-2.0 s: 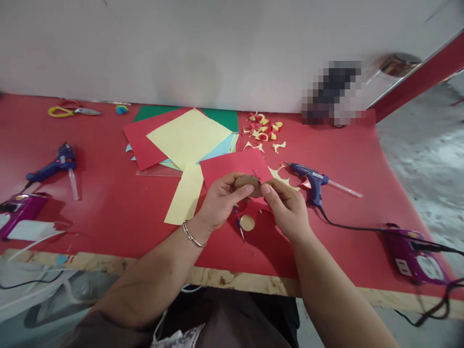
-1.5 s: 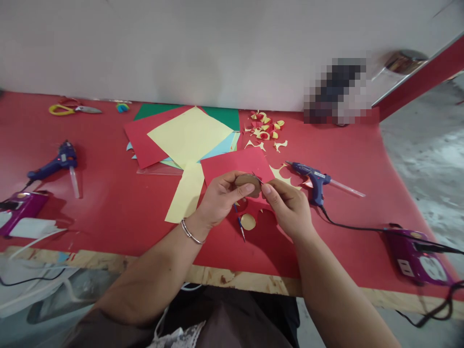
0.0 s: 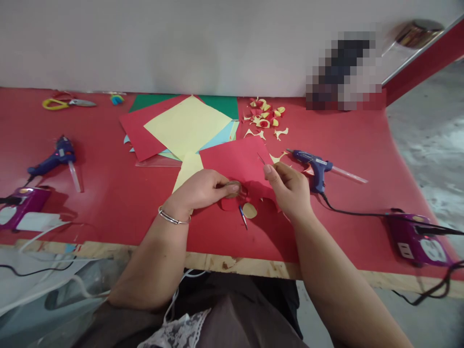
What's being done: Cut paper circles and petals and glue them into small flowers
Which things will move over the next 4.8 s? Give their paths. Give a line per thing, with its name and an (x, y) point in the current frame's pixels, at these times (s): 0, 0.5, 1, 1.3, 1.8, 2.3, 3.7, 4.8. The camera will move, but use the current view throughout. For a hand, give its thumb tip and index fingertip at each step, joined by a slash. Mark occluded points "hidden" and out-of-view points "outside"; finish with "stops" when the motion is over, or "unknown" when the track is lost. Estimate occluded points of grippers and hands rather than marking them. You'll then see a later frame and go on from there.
large brown cardboard disc: (231, 189) (224, 198) (224, 201) stops
small metal snips: (264, 162) (263, 163) (265, 161) (264, 160) (262, 163) (269, 158) (303, 144) (252, 173)
red paper sheet with cutouts: (235, 161) (235, 161) (235, 161) (235, 161) (235, 162) (236, 160) (185, 137) (185, 137)
yellow paper sheet with cutouts: (276, 159) (276, 159) (276, 159) (276, 159) (276, 159) hidden (276, 174) (210, 117)
left hand: (242, 188)/(225, 200) (234, 196)/(218, 208) (247, 204)/(238, 204) (230, 179)/(231, 174) (217, 171)/(206, 143) (205, 147)/(204, 145) (261, 165)/(260, 167) (243, 171)/(236, 166)
right hand: (264, 164)/(271, 184) (262, 164)/(271, 184) (266, 164)/(271, 182) (265, 163)/(271, 182) (262, 165)/(269, 183) (268, 161)/(273, 181) (309, 150)/(290, 166) (251, 175)/(259, 189)

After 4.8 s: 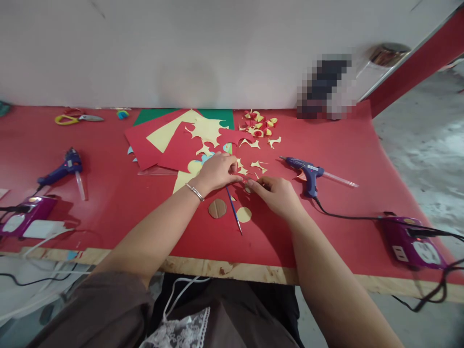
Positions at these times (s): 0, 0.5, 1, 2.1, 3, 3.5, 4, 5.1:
small metal snips: (248, 180) (250, 180) (263, 170) (277, 161) (297, 152) (269, 168) (260, 180) (247, 178)
yellow paper scraps: (241, 168) (251, 145) (250, 146) (250, 146) (257, 151) (247, 148) stops
left hand: (240, 178)/(233, 173) (246, 146)/(245, 147) (236, 196)/(229, 184) (236, 196)/(237, 193) (259, 163)/(261, 161) (255, 196)/(251, 190) (243, 214)/(240, 209) (217, 202)/(218, 200)
right hand: (246, 181)/(255, 195) (251, 180)/(261, 197) (261, 169)/(269, 186) (276, 160)/(278, 179) (299, 152)/(287, 168) (268, 167)/(274, 182) (258, 185)/(267, 185) (241, 194)/(246, 197)

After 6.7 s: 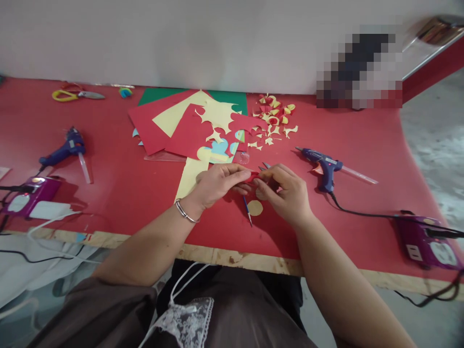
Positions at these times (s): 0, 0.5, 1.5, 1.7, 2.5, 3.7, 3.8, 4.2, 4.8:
left hand: (258, 177)/(255, 179) (264, 181)/(255, 181) (263, 182)/(249, 185) (262, 182)/(248, 184) (258, 189)/(248, 187) (239, 182)/(238, 182) (243, 181)/(241, 179) (255, 185)/(245, 189) (253, 179)/(243, 183)
right hand: (256, 180)/(261, 185) (256, 178)/(263, 174) (253, 179)/(263, 187) (253, 180)/(262, 188) (252, 182)/(261, 190) unknown

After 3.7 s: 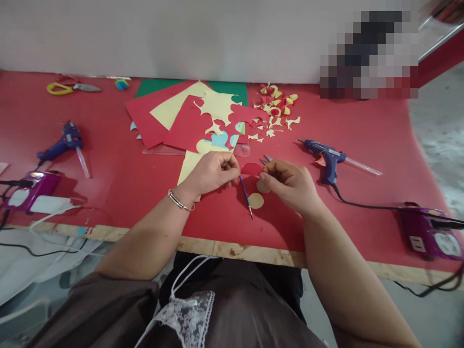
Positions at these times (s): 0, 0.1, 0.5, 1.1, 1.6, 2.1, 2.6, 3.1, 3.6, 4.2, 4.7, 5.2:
left hand: (239, 175)/(238, 174) (243, 173)/(241, 171) (256, 177)/(245, 182) (253, 171)/(243, 175) (256, 179)/(250, 178) (252, 169)/(244, 162) (255, 170)/(251, 165) (256, 173)/(253, 164) (254, 174)/(254, 164) (253, 177)/(256, 167) (255, 182)/(251, 169) (256, 184)/(251, 173)

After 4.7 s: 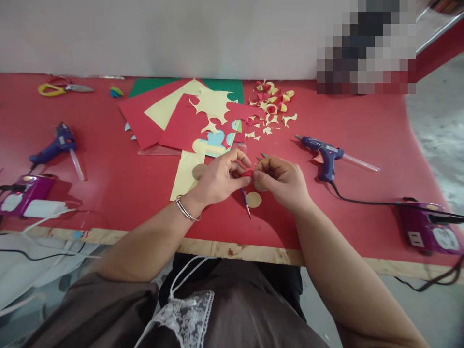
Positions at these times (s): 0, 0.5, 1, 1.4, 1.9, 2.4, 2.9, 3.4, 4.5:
yellow paper circle: (254, 199) (254, 199) (254, 199) (254, 199) (254, 199) (254, 199) (253, 199) (249, 166) (250, 166)
left hand: (252, 181)/(248, 168) (254, 183)/(248, 172) (261, 178)/(252, 176) (255, 170)/(252, 171) (245, 169)/(248, 164) (246, 185)/(243, 182) (254, 197)/(253, 197) (250, 166)/(244, 159) (264, 172)/(252, 169)

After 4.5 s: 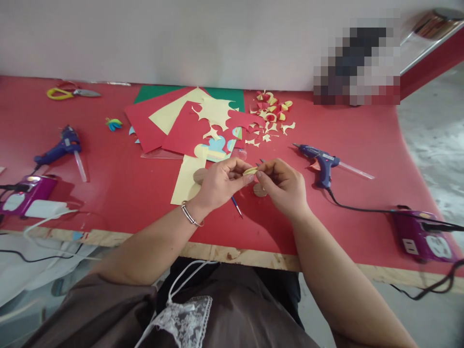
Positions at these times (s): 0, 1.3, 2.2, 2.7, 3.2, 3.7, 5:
left hand: (263, 178)/(251, 175) (264, 177)/(250, 177) (263, 172)/(247, 180) (259, 171)/(247, 179) (262, 176)/(245, 183) (261, 178)/(248, 183) (249, 182)/(239, 184)
right hand: (256, 174)/(259, 177) (256, 174)/(261, 181) (254, 175)/(262, 184) (253, 176)/(260, 184) stops

